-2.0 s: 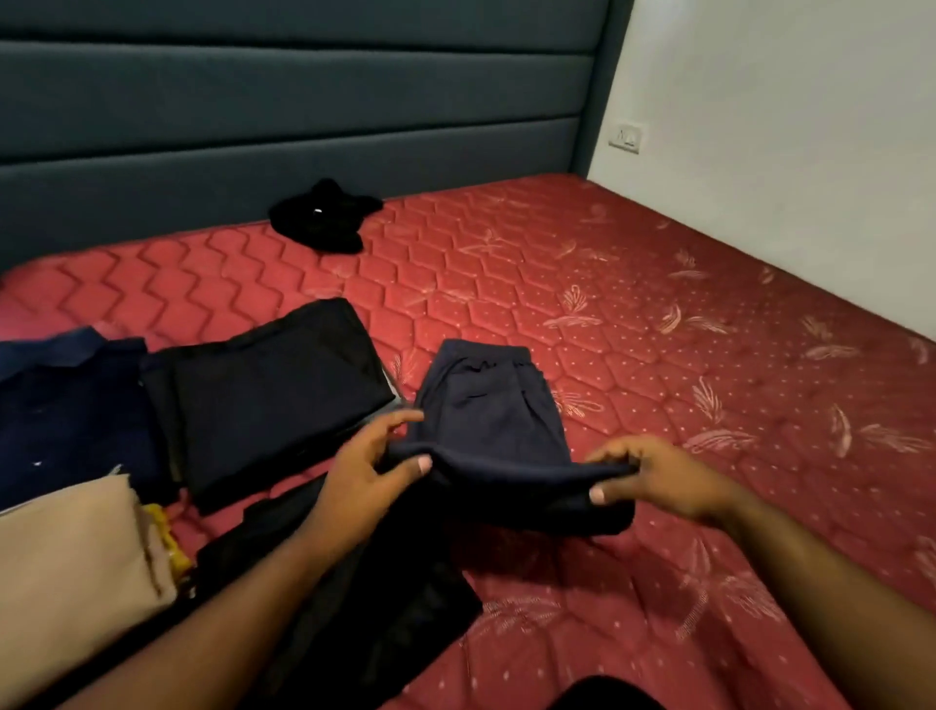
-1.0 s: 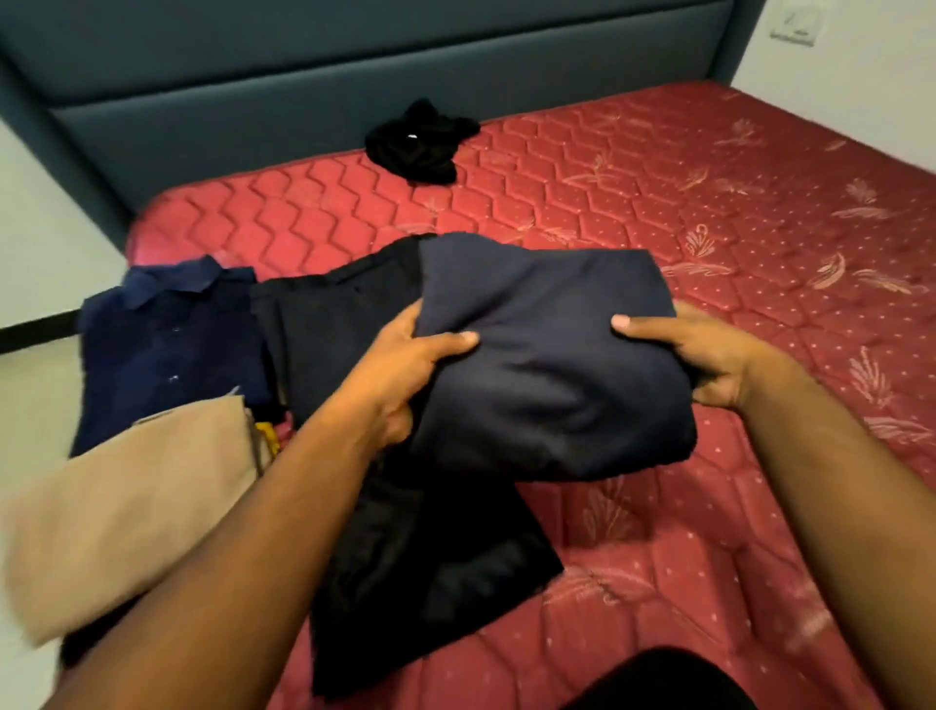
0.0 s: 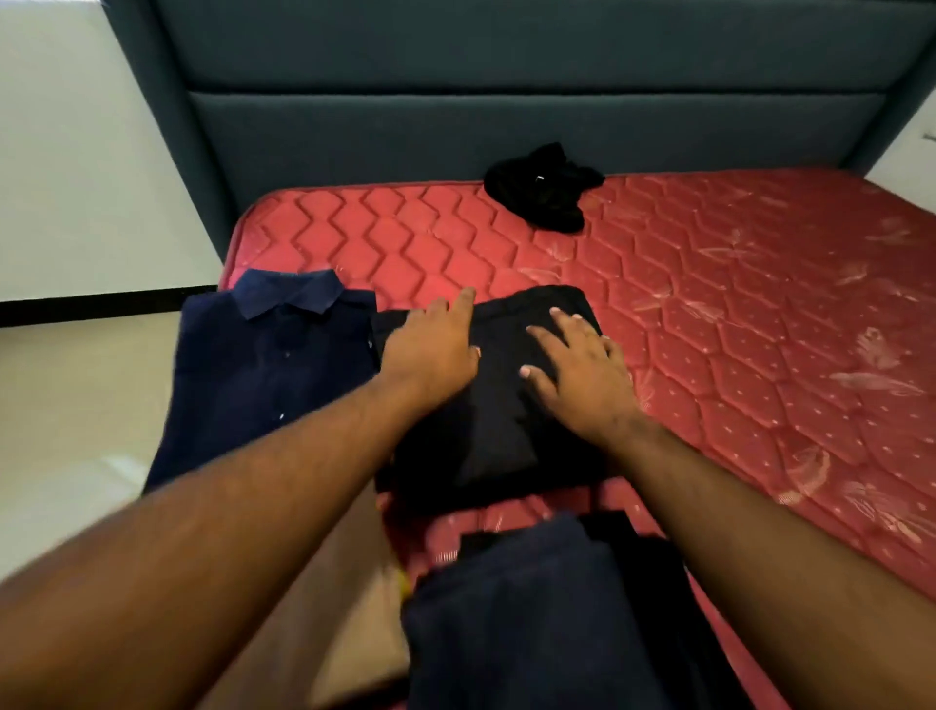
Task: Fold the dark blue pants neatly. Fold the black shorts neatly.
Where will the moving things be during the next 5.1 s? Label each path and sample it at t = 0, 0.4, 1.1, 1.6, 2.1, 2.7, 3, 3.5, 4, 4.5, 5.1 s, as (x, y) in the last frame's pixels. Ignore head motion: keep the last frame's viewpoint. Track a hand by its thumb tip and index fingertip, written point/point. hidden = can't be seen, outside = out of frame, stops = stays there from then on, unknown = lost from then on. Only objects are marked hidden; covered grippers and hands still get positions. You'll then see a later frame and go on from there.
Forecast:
black shorts: (541, 189) (541, 189) (544, 205) (722, 385) outside outside outside outside outside hidden outside
left hand: (480, 347)/(468, 282) (485, 295)/(458, 261) (482, 300)/(455, 264) (743, 475)/(775, 459) outside unknown
right hand: (525, 366)/(533, 324) (507, 278)/(505, 268) (571, 264)/(591, 264) (756, 557)/(752, 548) outside unknown

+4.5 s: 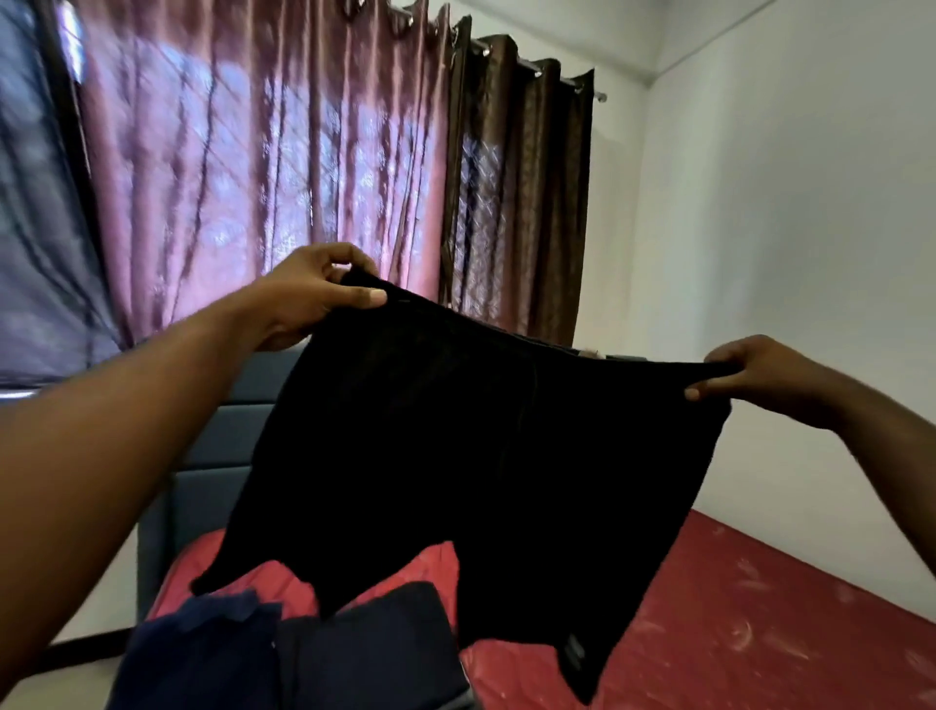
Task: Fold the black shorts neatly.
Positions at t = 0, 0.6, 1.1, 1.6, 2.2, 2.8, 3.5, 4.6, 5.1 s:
black shorts: (475, 461) (475, 579) (457, 592) (367, 644) (367, 695) outside (397, 709) (460, 671) (398, 535)
left hand: (387, 302)/(378, 283) (457, 426)/(456, 422) (460, 443)/(471, 420) (402, 490)/(423, 475) (369, 528)/(398, 516) (364, 557)/(413, 523) (342, 547)/(362, 533) (361, 478)/(364, 456) (308, 517)/(303, 466)
right hand: (681, 403)/(713, 401) (493, 437)/(497, 426) (487, 453)/(478, 464) (449, 620)/(438, 547) (466, 604)/(442, 558) (500, 582)/(461, 557) (499, 585)/(496, 566) (500, 471)/(501, 429) (483, 509)/(495, 475)

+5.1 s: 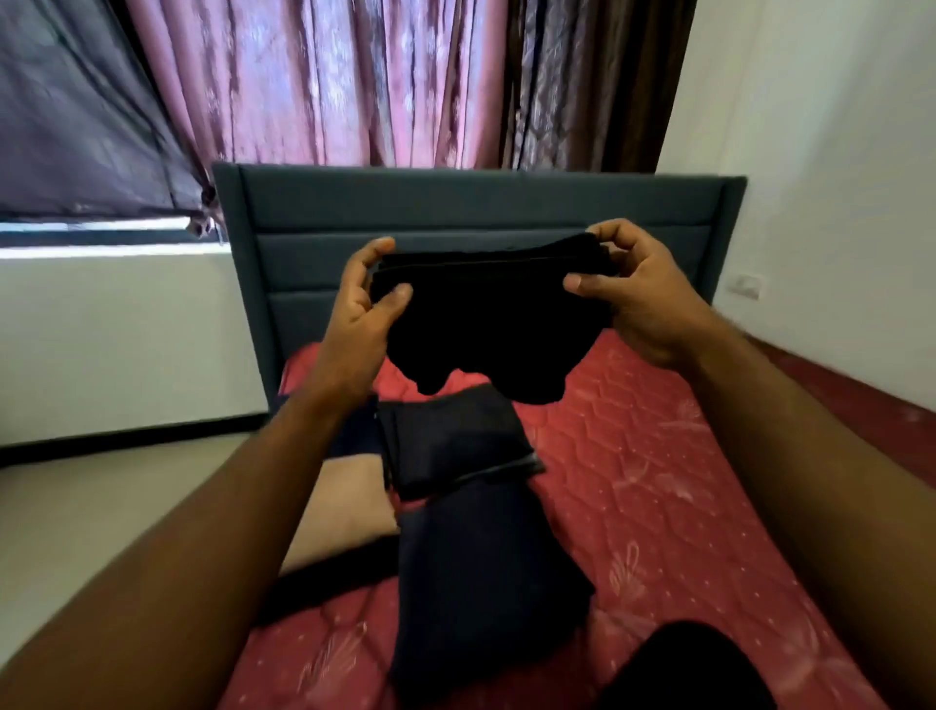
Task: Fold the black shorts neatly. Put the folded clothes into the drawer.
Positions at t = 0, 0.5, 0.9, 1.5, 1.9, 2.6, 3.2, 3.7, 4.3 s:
black shorts: (490, 315) (477, 594) (476, 557) (480, 529) (467, 533) (466, 608) (474, 531) stops
left hand: (405, 304)/(395, 260) (414, 646)/(411, 600) (421, 531)/(404, 532) (438, 504)/(443, 507) (421, 574)/(424, 559) (467, 623)/(445, 573) (181, 455)/(192, 423) outside outside
right hand: (570, 298)/(585, 262) (549, 621)/(549, 584) (519, 525)/(536, 512) (540, 521)/(547, 510) (550, 525)/(559, 491) (469, 611)/(469, 569) (199, 441)/(217, 414) outside outside

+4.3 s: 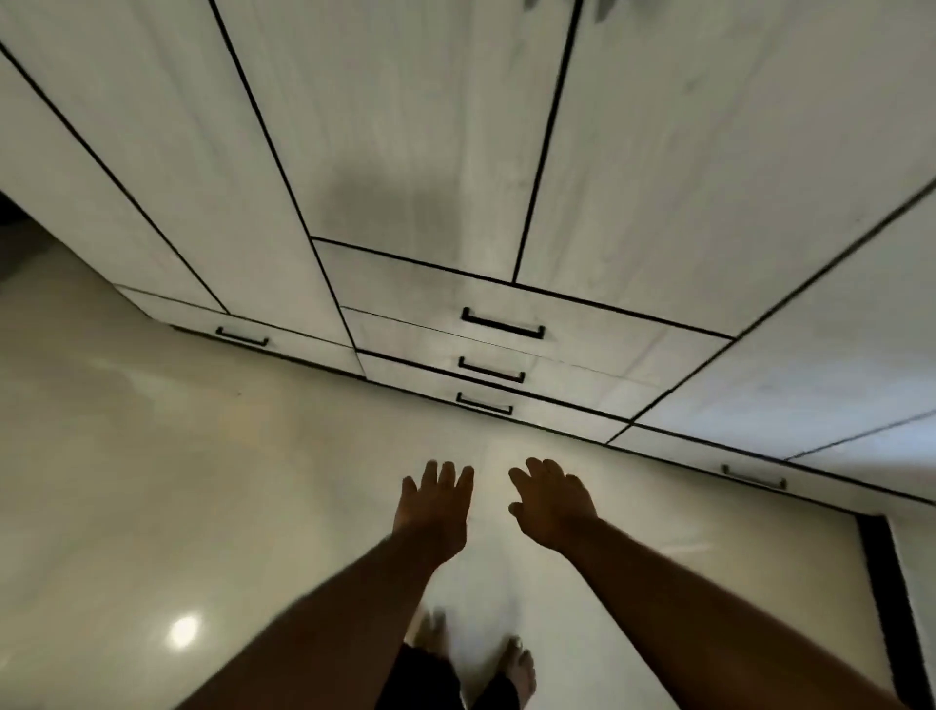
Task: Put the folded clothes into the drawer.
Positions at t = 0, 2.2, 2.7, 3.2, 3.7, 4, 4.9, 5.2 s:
stack of shirts with navy collared top: outside outside outside outside outside outside outside (650, 703)
left hand: (457, 514)/(463, 460) (452, 627)/(445, 598) (606, 662)/(614, 609) outside outside outside outside (632, 666)/(640, 631)
right hand: (511, 502)/(515, 474) (476, 603)/(457, 568) (656, 670)/(654, 627) outside outside outside outside outside

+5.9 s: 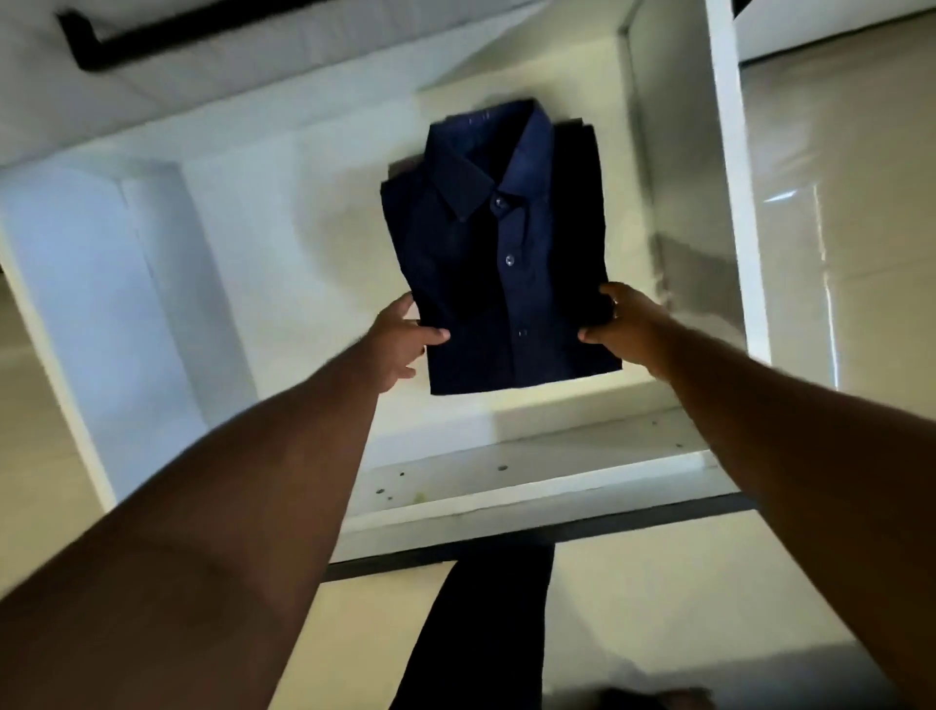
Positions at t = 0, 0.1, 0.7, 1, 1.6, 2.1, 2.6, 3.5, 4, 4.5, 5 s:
stack of folded tops with beige top: outside outside outside outside outside outside (300, 458) (274, 353) (274, 353) hidden hidden
white drawer with black handle: (395, 315) (395, 315) (395, 315) (395, 315) (395, 315) (395, 315) (395, 315) (402, 332) (324, 214) (263, 147) (260, 159)
white drawer with black handle: (219, 37) (219, 37) (219, 37) (219, 37) (219, 37) (219, 37) (219, 37) (219, 37) (219, 37) (219, 37) (148, 12)
left hand: (452, 333)/(429, 292) (449, 342)/(428, 305) outside/(711, 587) outside outside outside (213, 488)/(231, 417) (347, 546)/(379, 495) (272, 341)/(254, 296) (137, 183)/(37, 47) (162, 193)/(158, 103)
right hand: (576, 331)/(598, 288) (573, 353)/(593, 307) outside outside outside outside (349, 450)/(407, 398) (463, 531)/(423, 488) (402, 297)/(395, 264) (345, 130)/(315, 30) (333, 173)/(271, 64)

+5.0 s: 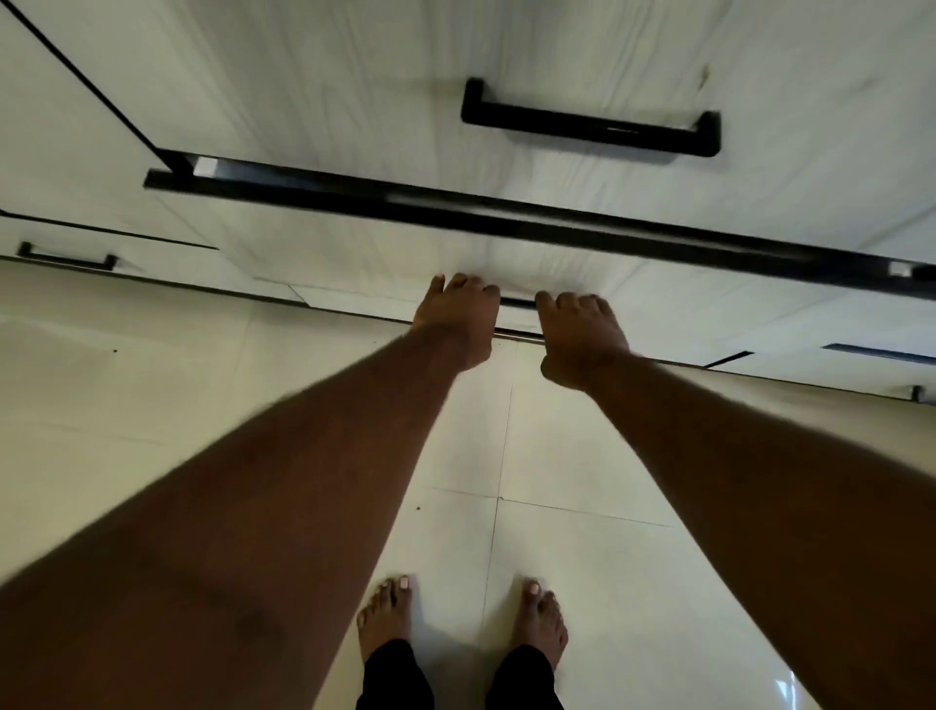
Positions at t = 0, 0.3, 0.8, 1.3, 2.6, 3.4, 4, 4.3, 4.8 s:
stack of folded black trousers: outside outside outside outside outside outside hidden outside (620, 432)
white drawer with black handle: (519, 271) (515, 341) (475, 528) stops
left hand: (472, 331)/(486, 293) (448, 506)/(457, 472) outside unknown
right hand: (556, 356)/(547, 301) (540, 547)/(519, 483) outside unknown

